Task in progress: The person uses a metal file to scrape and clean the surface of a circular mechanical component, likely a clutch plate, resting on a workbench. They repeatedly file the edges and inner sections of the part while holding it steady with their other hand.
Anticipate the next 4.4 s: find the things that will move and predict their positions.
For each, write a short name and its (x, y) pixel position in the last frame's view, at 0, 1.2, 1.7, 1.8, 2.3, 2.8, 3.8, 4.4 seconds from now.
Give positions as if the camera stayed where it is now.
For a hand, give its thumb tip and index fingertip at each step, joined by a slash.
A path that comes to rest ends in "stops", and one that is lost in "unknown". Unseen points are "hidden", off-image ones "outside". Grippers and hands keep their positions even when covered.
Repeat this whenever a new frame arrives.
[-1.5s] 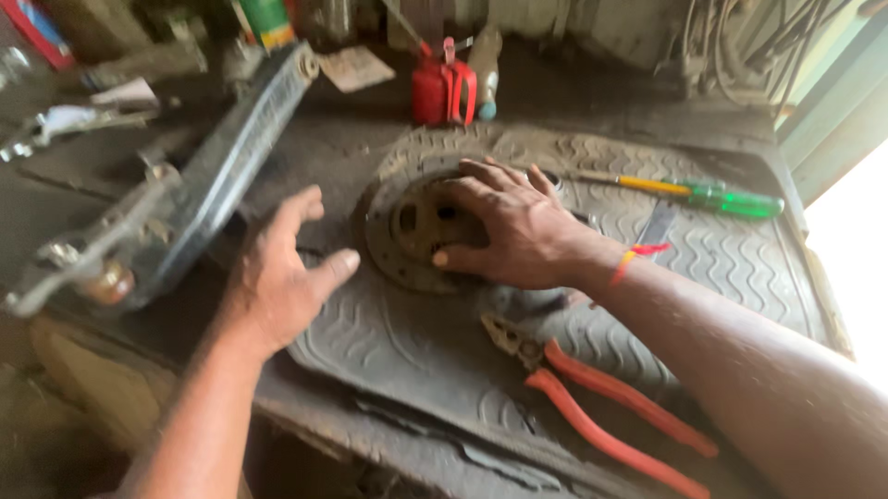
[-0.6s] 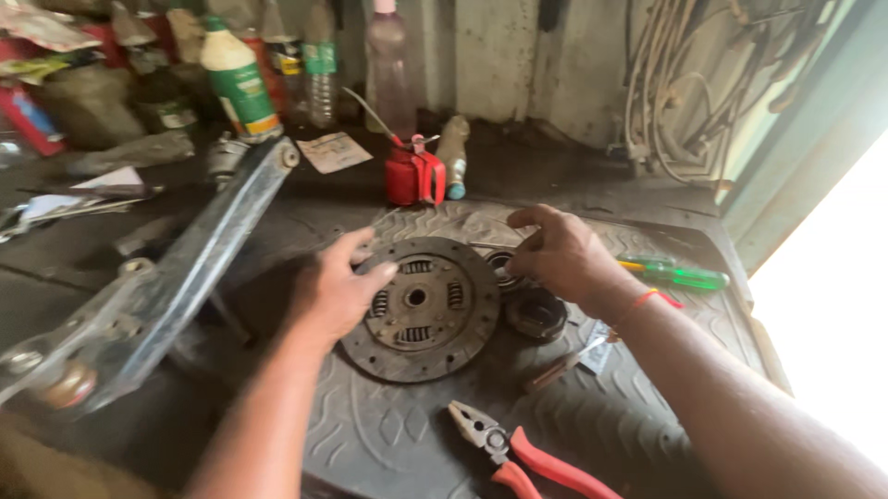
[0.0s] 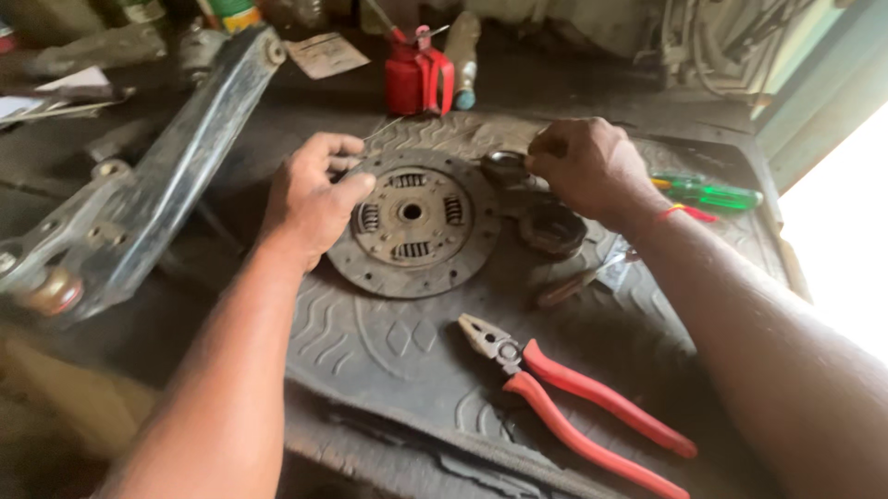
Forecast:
flat metal file: (617, 263) (638, 264) (662, 252) (636, 256) (436, 288) (473, 224) (444, 270) (468, 219)
right hand: (536, 166)/(540, 155) (643, 272)/(612, 237) (673, 277)/(682, 257) (641, 222)/(643, 211) (496, 207)/(471, 188) (475, 196)/(481, 186) (487, 185)/(480, 194) (491, 178)/(499, 195)

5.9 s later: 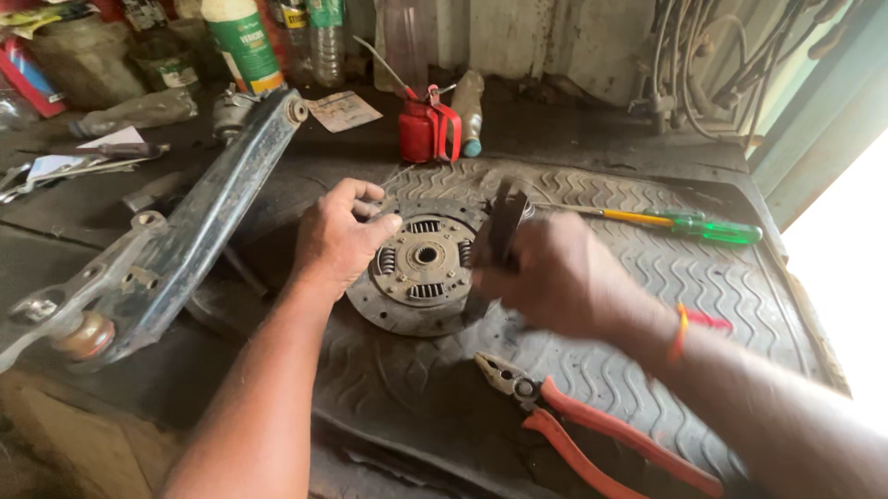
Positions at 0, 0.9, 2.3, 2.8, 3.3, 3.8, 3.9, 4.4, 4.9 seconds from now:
round clutch plate with springs: (425, 265) (426, 266) (427, 262) (428, 262) (425, 263) (421, 247) (419, 244) (415, 225) (415, 242)
flat metal file: (495, 249) (588, 166) (508, 273) (532, 229) (509, 239) (513, 240) (478, 285) (497, 230) (521, 217)
left hand: (398, 221)/(380, 196) (394, 219)/(377, 196) (390, 211)/(373, 196) (391, 209)/(376, 196) (400, 209)/(382, 197) (386, 201)/(369, 192) (381, 198)/(364, 191) (360, 186)/(348, 184) (362, 197)/(356, 192)
right hand: (490, 275)/(504, 278) (549, 203)/(549, 204) (482, 294)/(499, 287) (497, 277)/(530, 277) (494, 271)/(523, 279) (492, 257)/(504, 256) (462, 286)/(458, 277) (478, 258)/(514, 268) (492, 240)/(533, 263)

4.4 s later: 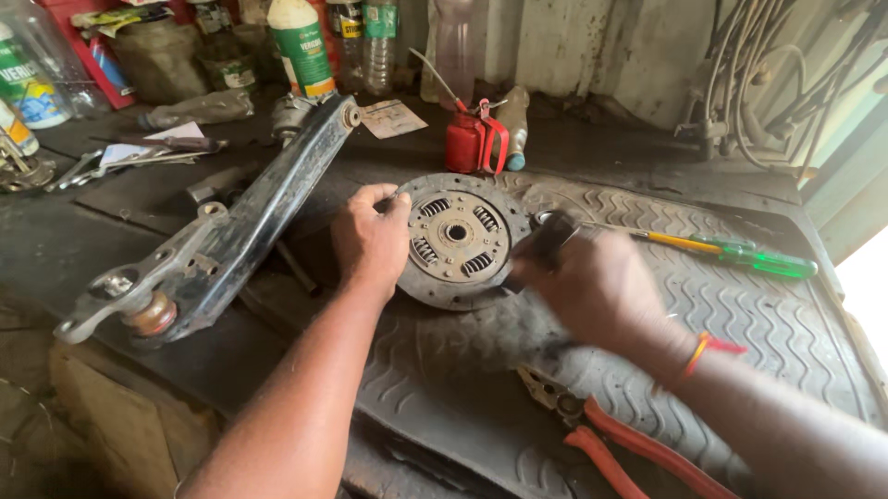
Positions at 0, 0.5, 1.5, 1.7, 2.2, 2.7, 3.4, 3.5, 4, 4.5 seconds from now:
flat metal file: (540, 248) (565, 237) (548, 262) (560, 244) (616, 216) (558, 240) (490, 308) (485, 312) (471, 307) (476, 310)
right hand: (519, 274)/(553, 286) (535, 257)/(573, 283) (525, 282)/(530, 277) (532, 265)/(544, 264) (570, 234)/(574, 228) (545, 270)/(538, 233) (499, 336)/(471, 305) (490, 338)/(465, 307) stops

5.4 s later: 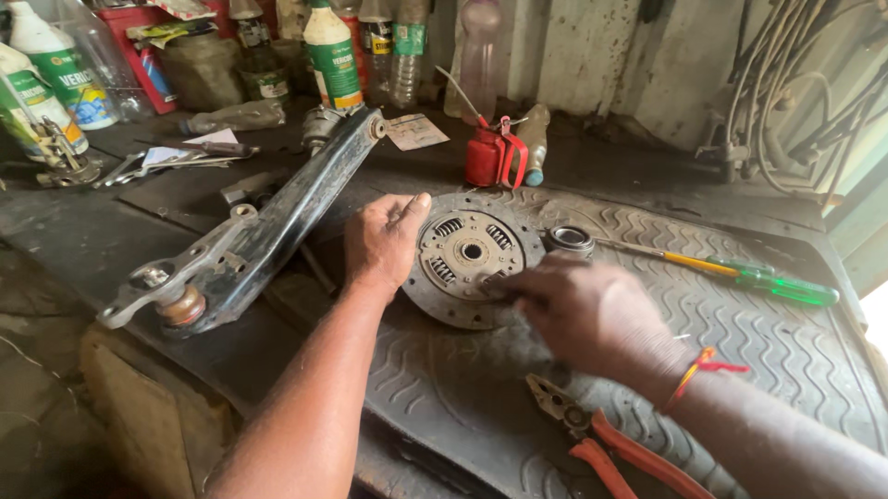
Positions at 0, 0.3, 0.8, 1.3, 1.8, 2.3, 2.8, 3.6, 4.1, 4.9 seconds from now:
flat metal file: (508, 288) (498, 289) (495, 291) (500, 292) (538, 262) (554, 264) (530, 290) (508, 302) (486, 313) (470, 316)
right hand: (523, 303)/(501, 279) (518, 301)/(497, 285) (518, 303)/(496, 280) (529, 311)/(504, 295) (559, 282)/(546, 258) (573, 280)/(555, 274) (556, 292)/(539, 280) (539, 307)/(529, 300) (524, 330)/(515, 323) (513, 324)/(499, 318)

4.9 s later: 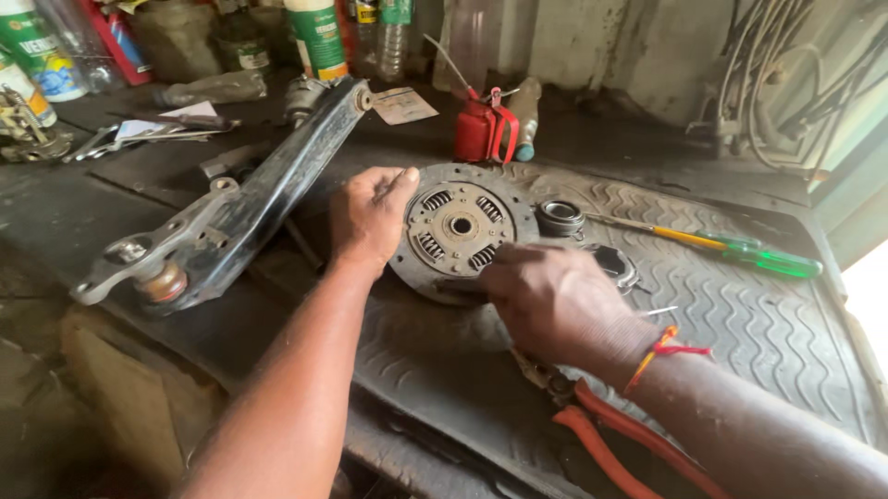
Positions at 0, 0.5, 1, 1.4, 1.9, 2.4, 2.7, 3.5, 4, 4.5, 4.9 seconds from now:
flat metal file: (468, 286) (501, 278) (532, 275) (516, 270) (519, 269) (520, 269) (520, 269) (520, 269) (522, 269) (523, 274) (520, 276)
right hand: (512, 294)/(497, 288) (523, 280)/(518, 274) (556, 279)/(545, 269) (555, 278)/(544, 269) (556, 277)/(545, 266) (554, 280)/(542, 267) (556, 278)/(543, 265) (555, 276)/(545, 265) (558, 275)/(543, 266) (555, 279)/(543, 268) (549, 280)/(541, 272)

